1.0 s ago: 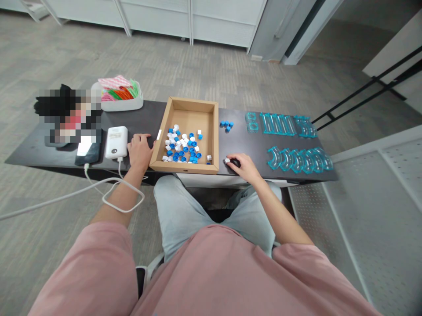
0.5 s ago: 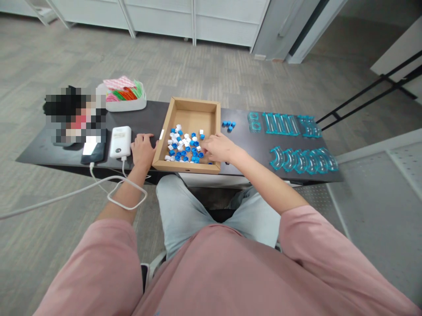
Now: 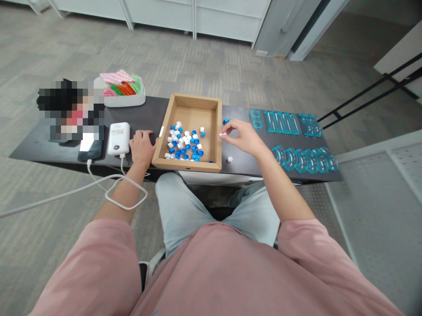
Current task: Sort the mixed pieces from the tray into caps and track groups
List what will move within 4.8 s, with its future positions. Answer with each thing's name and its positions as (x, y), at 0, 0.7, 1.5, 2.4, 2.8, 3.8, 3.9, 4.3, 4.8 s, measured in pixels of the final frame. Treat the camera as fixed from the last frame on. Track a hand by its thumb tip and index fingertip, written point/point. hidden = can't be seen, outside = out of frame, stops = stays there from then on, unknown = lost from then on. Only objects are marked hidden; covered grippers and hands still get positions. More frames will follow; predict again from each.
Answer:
white cap: (221, 135) (230, 152) stops
white cap: (199, 147) (199, 147) (200, 147) (235, 156) stops
blue cap: hidden hidden hidden hidden (199, 145) (233, 128) stops
right hand: (219, 136)/(221, 136) (222, 135)/(224, 139) (203, 148)/(198, 146) (234, 158)/(237, 150) (203, 151)/(199, 150) (233, 133)/(236, 131) (232, 132)/(235, 130) (220, 126)/(217, 123) (204, 136)/(201, 137)

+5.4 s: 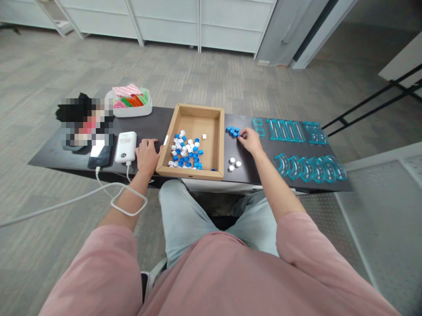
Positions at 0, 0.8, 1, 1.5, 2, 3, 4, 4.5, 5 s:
white cap: (204, 136) (204, 136) (204, 136) (204, 136) (204, 136) (204, 136) (204, 136) (204, 136) (217, 128)
blue cap: (200, 152) (199, 151) (209, 138) (240, 138) (239, 138) (235, 137) hidden hidden hidden
right hand: (239, 138)/(241, 136) (200, 152)/(197, 154) (206, 136)/(206, 136) (237, 139)/(239, 136) (226, 137)/(224, 135) (238, 122)/(232, 124) (223, 135)/(223, 126) (209, 131)/(207, 128) (213, 130)/(216, 129)

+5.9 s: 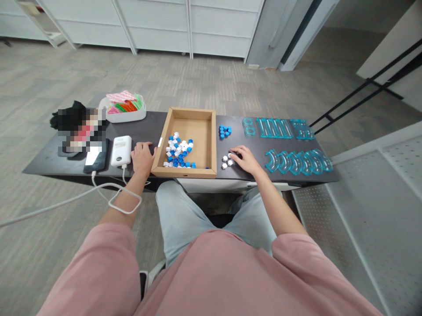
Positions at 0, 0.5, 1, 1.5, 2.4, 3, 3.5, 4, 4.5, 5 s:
white cap: hidden hidden hidden hidden (192, 142) (192, 142) (192, 142) (192, 142) (214, 147) (239, 151)
blue cap: hidden hidden hidden (188, 147) (229, 139) (228, 137) (227, 135) hidden hidden hidden
left hand: (155, 149)/(153, 144) (154, 149)/(151, 145) (155, 136)/(157, 132) (185, 151)/(188, 151) (226, 142)/(228, 142) (168, 121)/(168, 118) (156, 143)/(158, 139) stops
right hand: (228, 154)/(227, 152) (220, 165)/(219, 152) (226, 159)/(226, 150) (228, 157)/(226, 152) (226, 159)/(223, 151) (229, 156)/(226, 153) (226, 136)/(226, 136) (225, 132)/(228, 132) (192, 140)/(190, 139) (237, 153)/(242, 153)

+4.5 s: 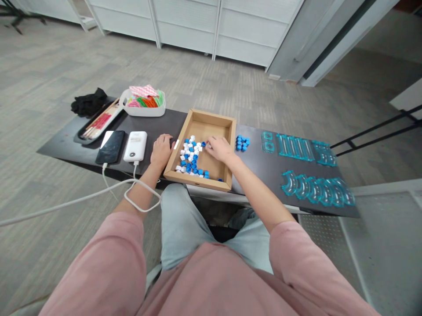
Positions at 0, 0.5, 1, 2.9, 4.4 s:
white cap: (231, 158) (256, 167) (246, 171) hidden (250, 173)
right hand: (207, 146)/(204, 145) (253, 168)/(257, 168) (247, 169)/(246, 169) (208, 180)/(203, 171) (242, 145)/(242, 140)

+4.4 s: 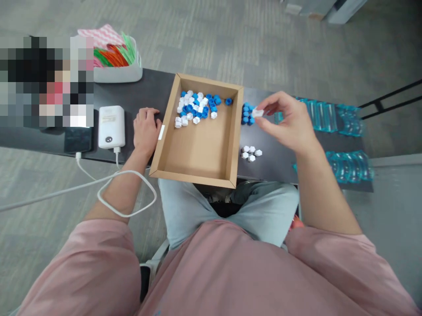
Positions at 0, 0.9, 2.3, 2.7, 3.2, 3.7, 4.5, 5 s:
white cap: (258, 113) (261, 161) stops
white cap: (196, 120) (196, 120) (270, 118) (269, 156) (260, 156) stops
white cap: (214, 115) (214, 115) (214, 115) (214, 115) (214, 115) (213, 115) (263, 126) (254, 146)
right hand: (253, 118)/(253, 111) (254, 162)/(256, 160) (260, 123)/(262, 115) (265, 157)/(270, 157) (253, 162)/(260, 146) (214, 122)/(210, 116) (259, 125)/(261, 123) (256, 145)/(253, 143)

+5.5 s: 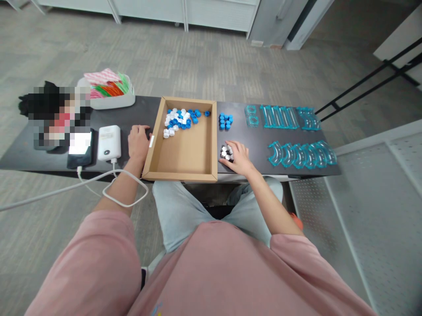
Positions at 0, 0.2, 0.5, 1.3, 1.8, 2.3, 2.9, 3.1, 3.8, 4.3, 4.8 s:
white cap: (171, 132) (171, 132) (171, 132) (177, 131) (244, 139) (239, 150) stops
white cap: hidden hidden hidden hidden (167, 133) (167, 133) (167, 133) (167, 133) (167, 133) (173, 141) (248, 153)
right hand: (220, 159)/(223, 142) (219, 156)/(220, 141) (210, 140)/(207, 135) (179, 132)/(175, 130) (242, 141)/(242, 140) (240, 153)/(239, 151) (239, 150)/(240, 153) (241, 147)/(242, 152) (167, 134)/(165, 135) (172, 141)/(168, 142) (245, 154)/(247, 149)

